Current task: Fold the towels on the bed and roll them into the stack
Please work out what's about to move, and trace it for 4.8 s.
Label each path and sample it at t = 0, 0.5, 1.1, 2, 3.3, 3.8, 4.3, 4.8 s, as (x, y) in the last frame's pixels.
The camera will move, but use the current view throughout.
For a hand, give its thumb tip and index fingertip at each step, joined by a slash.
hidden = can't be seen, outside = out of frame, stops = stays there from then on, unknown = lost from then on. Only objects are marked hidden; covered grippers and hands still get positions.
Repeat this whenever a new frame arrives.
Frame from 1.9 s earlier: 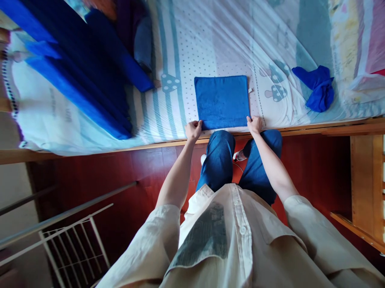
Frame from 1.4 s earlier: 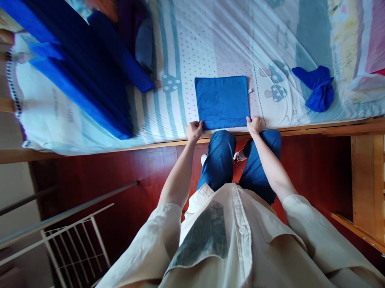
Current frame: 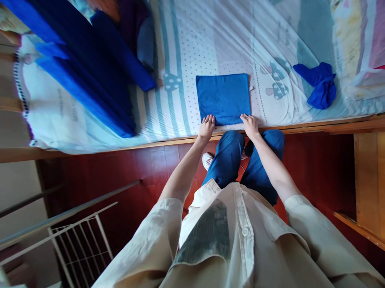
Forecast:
medium blue towel: (223, 100) (224, 106) (224, 102) (225, 106) (224, 105) (224, 105) (224, 110) (224, 108)
left hand: (211, 124)/(215, 115) (210, 131)/(216, 122) (204, 121)/(204, 119) (202, 118)/(202, 119) (213, 124)/(209, 113) (214, 122)/(219, 113) (208, 128)/(215, 121) (204, 118)/(202, 115)
right hand: (244, 121)/(237, 116) (246, 126)/(239, 122) (245, 118)/(246, 116) (248, 115)/(249, 119) (242, 121)/(238, 115) (241, 119)/(235, 114) (245, 123)/(240, 120) (244, 113)/(246, 112)

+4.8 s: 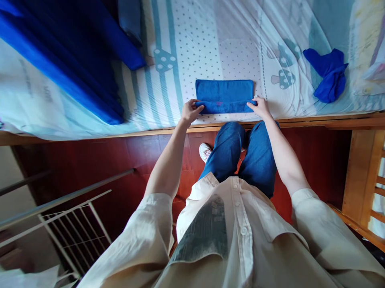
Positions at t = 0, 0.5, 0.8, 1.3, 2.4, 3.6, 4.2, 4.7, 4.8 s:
medium blue towel: (225, 96) (224, 99) (224, 100) (224, 100) (224, 109) stops
left hand: (202, 106)/(200, 102) (199, 102)/(197, 101) (198, 105)/(196, 104) (201, 107)/(201, 99) (205, 121)/(214, 113) unknown
right hand: (246, 103)/(249, 101) (247, 101)/(249, 106) (247, 101)/(249, 106) (249, 97)/(248, 97) (246, 119)/(242, 114) (246, 103)/(248, 109) (247, 102)/(249, 103) (220, 113)/(217, 92) (216, 115)/(211, 93)

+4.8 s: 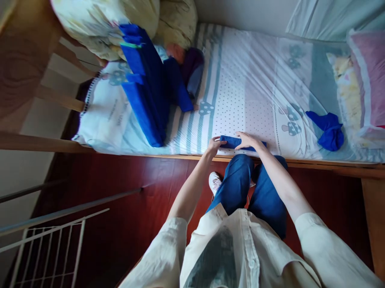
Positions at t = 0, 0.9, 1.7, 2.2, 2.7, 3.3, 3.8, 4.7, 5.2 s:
medium blue towel: (239, 143) (182, 89) (181, 93) stops
long royal blue towel: (329, 130) (329, 130) (329, 130) (329, 130) (329, 130) (329, 130) (329, 139) (307, 262) (310, 260)
left hand: (227, 142)/(221, 136) (196, 113)/(188, 105) (190, 112)/(183, 105) (190, 112)/(182, 105) (203, 129)/(198, 115) (216, 186)/(220, 181) (220, 189)/(222, 185) (296, 252)/(297, 240) (315, 262)/(305, 243)
right hand: (235, 150)/(233, 133) (157, 84)/(169, 82) (162, 92)/(169, 87) (160, 93)/(169, 85) (206, 125)/(211, 111) (318, 151)/(319, 147) (313, 151)/(319, 146) (315, 247)/(303, 223) (320, 239)/(313, 232)

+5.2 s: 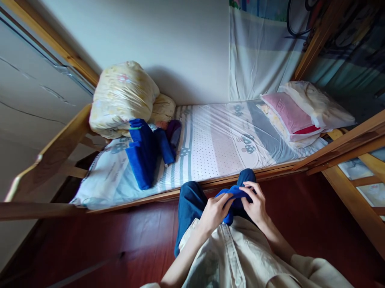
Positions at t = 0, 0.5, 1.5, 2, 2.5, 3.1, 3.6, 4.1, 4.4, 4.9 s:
long royal blue towel: (233, 200) (241, 185) (224, 184) (209, 168) (217, 170) (222, 139) (218, 151) (218, 155) (214, 151) (214, 151)
left hand: (232, 197)/(234, 196) (202, 183)/(209, 184) (154, 176)/(157, 176) (128, 167)/(132, 167) (140, 171)/(144, 171) (160, 142)/(166, 140) (179, 171)/(183, 171) (179, 179)/(182, 177) (206, 161)/(205, 156) (210, 164)/(208, 157)
right hand: (245, 193)/(236, 188) (277, 175)/(268, 171) (297, 172)/(292, 172) (292, 148)/(288, 151) (295, 154)/(289, 154) (276, 133)/(272, 130) (258, 158)/(255, 158) (258, 164)/(257, 164) (238, 157)/(237, 156) (209, 163)/(206, 158)

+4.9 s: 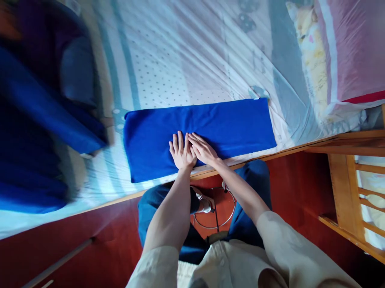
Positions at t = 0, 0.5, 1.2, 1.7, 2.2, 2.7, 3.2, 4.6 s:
left hand: (192, 145)/(187, 131) (192, 147)/(187, 131) (194, 146)/(187, 131) (193, 144)/(188, 132) (192, 145)/(190, 133) (136, 158)/(141, 145) (128, 110)/(129, 107) (146, 120)/(136, 107)
right hand: (192, 145)/(184, 135) (231, 133)/(227, 124) (262, 125)/(264, 117) (193, 141)/(188, 130) (198, 141)/(191, 130) (198, 141)/(190, 129) (197, 141)/(190, 130) (184, 137)/(182, 125)

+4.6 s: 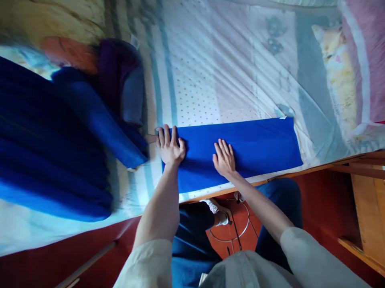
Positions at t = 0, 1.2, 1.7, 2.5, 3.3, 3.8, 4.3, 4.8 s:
long royal blue towel: (235, 152) (235, 152) (235, 152) (235, 152) (235, 152) (235, 152) (243, 158) (273, 193)
left hand: (183, 138)/(175, 126) (184, 140)/(174, 126) (183, 139)/(174, 126) (187, 180)/(174, 170) (235, 170)/(238, 168) (233, 129)/(236, 121) (239, 122)/(237, 122) (254, 124)/(254, 123)
right hand: (213, 154)/(211, 142) (282, 125)/(287, 115) (285, 145)/(288, 134) (291, 155)/(291, 146) (242, 181)/(239, 180) (241, 171)/(238, 174) (245, 175)/(241, 179) (271, 201)/(267, 199)

